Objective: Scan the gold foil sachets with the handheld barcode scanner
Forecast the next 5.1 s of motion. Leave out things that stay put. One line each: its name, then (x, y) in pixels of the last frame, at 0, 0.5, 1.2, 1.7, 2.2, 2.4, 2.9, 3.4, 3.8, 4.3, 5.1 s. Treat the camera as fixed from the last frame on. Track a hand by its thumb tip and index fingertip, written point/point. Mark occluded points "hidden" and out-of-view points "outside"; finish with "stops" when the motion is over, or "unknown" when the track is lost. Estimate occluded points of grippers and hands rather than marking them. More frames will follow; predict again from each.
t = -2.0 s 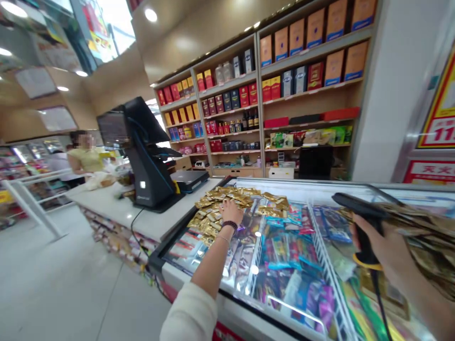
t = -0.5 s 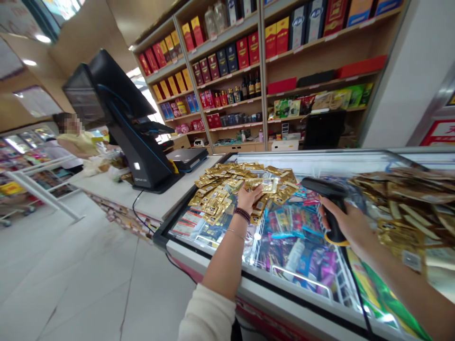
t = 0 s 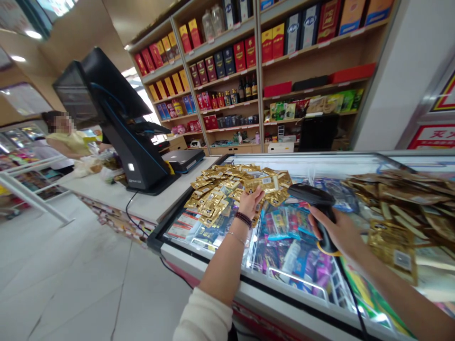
black handheld barcode scanner: (321, 210) (321, 210) (419, 214) outside outside outside (320, 203) (318, 209) (311, 211) (308, 213) outside
gold foil sachet: (266, 184) (266, 185) (291, 193) (414, 186) (390, 188) hidden hidden hidden hidden hidden hidden
gold foil sachet: hidden hidden hidden hidden hidden hidden (243, 198) (258, 193) (259, 192) (260, 193) (290, 195)
left hand: (262, 186)/(257, 187) (264, 187)/(258, 189) (286, 187)/(279, 188) (399, 183)/(387, 178) (365, 190)/(365, 185) (284, 184)/(286, 177) (244, 200)/(237, 192) (255, 191)/(246, 189) (256, 191)/(248, 190) (258, 192)/(250, 190) (287, 194)/(273, 188)
right hand: (307, 207)/(313, 224) (306, 208)/(312, 225) (402, 199)/(392, 209) outside outside outside (307, 198)/(312, 210) (305, 204)/(310, 214) (298, 210)/(306, 226) (297, 211)/(306, 229) outside

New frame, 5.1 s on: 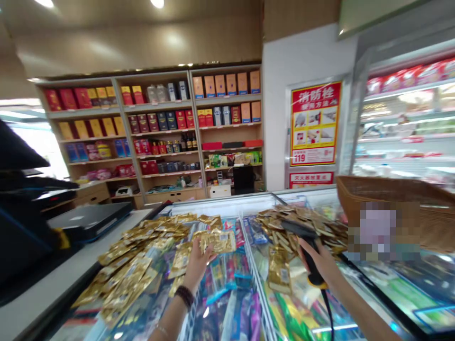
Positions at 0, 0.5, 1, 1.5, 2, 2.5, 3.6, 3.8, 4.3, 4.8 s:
black handheld barcode scanner: (307, 246) (379, 258) (352, 246) (253, 233) (230, 251) (217, 260) (218, 259) (241, 251) (317, 228) (358, 236)
gold foil sachet: (218, 242) (272, 218) (271, 221) hidden hidden hidden hidden hidden hidden hidden
gold foil sachet: hidden hidden hidden hidden hidden (191, 247) (188, 246) (197, 249) (257, 233) (281, 216)
left hand: (214, 243)/(205, 238) (267, 219)/(262, 215) (247, 227)/(248, 223) (197, 256)/(187, 241) (186, 260)/(176, 251) (182, 247)/(181, 252) (174, 242)/(179, 243) (183, 239)/(187, 243) (255, 230)/(255, 229) (279, 215)/(272, 208)
right hand: (295, 238)/(302, 251) (367, 244)/(362, 249) (339, 235)/(342, 245) (243, 228)/(247, 236) (220, 249)/(225, 254) (208, 266)/(219, 277) (208, 268)/(220, 279) (232, 250)/(240, 262) (308, 221)/(308, 232) (348, 224)/(351, 236)

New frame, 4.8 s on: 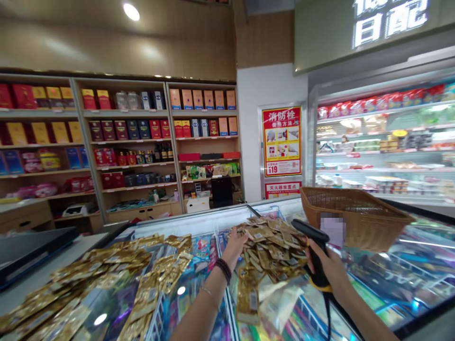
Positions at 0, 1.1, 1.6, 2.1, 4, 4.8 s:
black handheld barcode scanner: (316, 248) (186, 286) (166, 307) (171, 298) (288, 253) (237, 245)
gold foil sachet: hidden hidden (137, 290) hidden (241, 236) hidden
left hand: (249, 232)/(244, 224) (144, 305)/(132, 292) (132, 318)/(128, 298) unknown
right hand: (306, 238)/(311, 249) (173, 288)/(186, 298) (154, 325)/(169, 329) (159, 317)/(175, 325) (278, 244)/(281, 252) (227, 242)/(234, 255)

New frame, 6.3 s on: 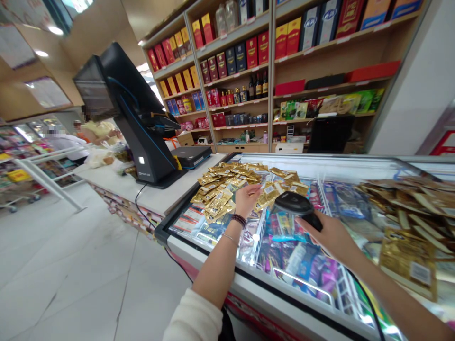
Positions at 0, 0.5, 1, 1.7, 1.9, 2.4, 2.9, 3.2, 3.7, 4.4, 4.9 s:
black handheld barcode scanner: (300, 209) (300, 209) (326, 207) outside hidden outside (359, 197) (324, 203) (323, 206) (322, 208) (338, 207)
gold foil sachet: (269, 193) (268, 194) (271, 199) (411, 195) outside hidden hidden hidden hidden hidden hidden
gold foil sachet: hidden hidden hidden hidden hidden hidden (285, 193) (278, 194) (277, 195) (276, 195) (280, 193)
left hand: (261, 190)/(262, 187) (261, 192)/(262, 189) (261, 194)/(261, 192) (398, 185)/(386, 186) (449, 166)/(422, 161) (306, 201)/(300, 186) (284, 207)/(280, 194) (273, 202)/(269, 193) (273, 202)/(269, 196) (271, 202)/(266, 195) (276, 200)/(270, 194)
right hand: (296, 217)/(303, 224) (297, 218)/(306, 225) (317, 211)/(326, 228) outside outside outside (341, 190)/(345, 205) (312, 205)/(322, 219) (313, 211)/(324, 227) (314, 212)/(323, 229) (326, 209)/(334, 226)

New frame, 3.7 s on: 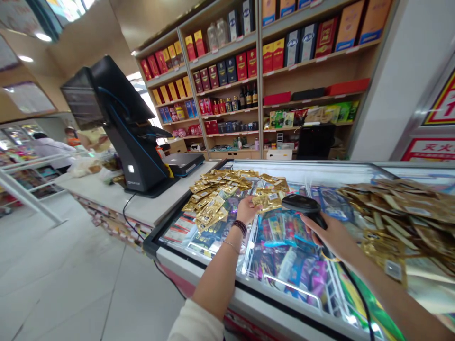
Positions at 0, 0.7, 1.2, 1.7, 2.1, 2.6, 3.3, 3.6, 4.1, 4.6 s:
black handheld barcode scanner: (308, 211) (308, 213) (321, 211) outside outside (449, 217) (325, 211) (325, 214) (310, 213) (308, 215)
gold foil sachet: (267, 201) (266, 202) (270, 199) (323, 197) (391, 194) hidden hidden hidden hidden hidden
gold foil sachet: hidden hidden hidden (272, 192) (272, 192) (272, 192) (271, 194) (274, 197) (264, 201) (265, 202)
right hand: (299, 216)/(310, 231) (300, 217)/(309, 233) (310, 214)/(319, 229) outside outside (418, 204)/(424, 223) (312, 203)/(318, 215) (310, 206)/(315, 218) (300, 214)/(307, 230) (300, 217)/(309, 234)

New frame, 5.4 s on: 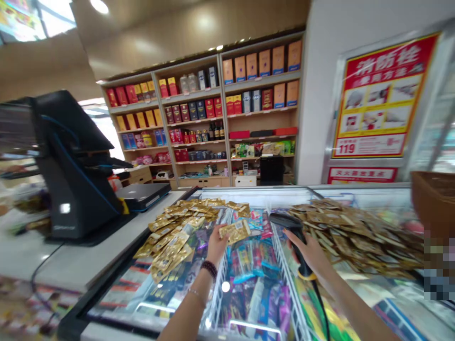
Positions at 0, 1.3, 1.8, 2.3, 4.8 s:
black handheld barcode scanner: (295, 237) (307, 227) (271, 230) (274, 237) (392, 238)
gold foil sachet: hidden hidden (192, 250) (233, 244) (277, 224)
left hand: (232, 232)/(227, 226) (201, 224)/(197, 216) (207, 236)/(201, 232) (233, 257)/(229, 240) (277, 223)/(267, 215)
right hand: (284, 230)/(291, 244) (295, 221)/(301, 234) (259, 229)/(268, 242) (263, 235)/(272, 249) (373, 224)/(383, 244)

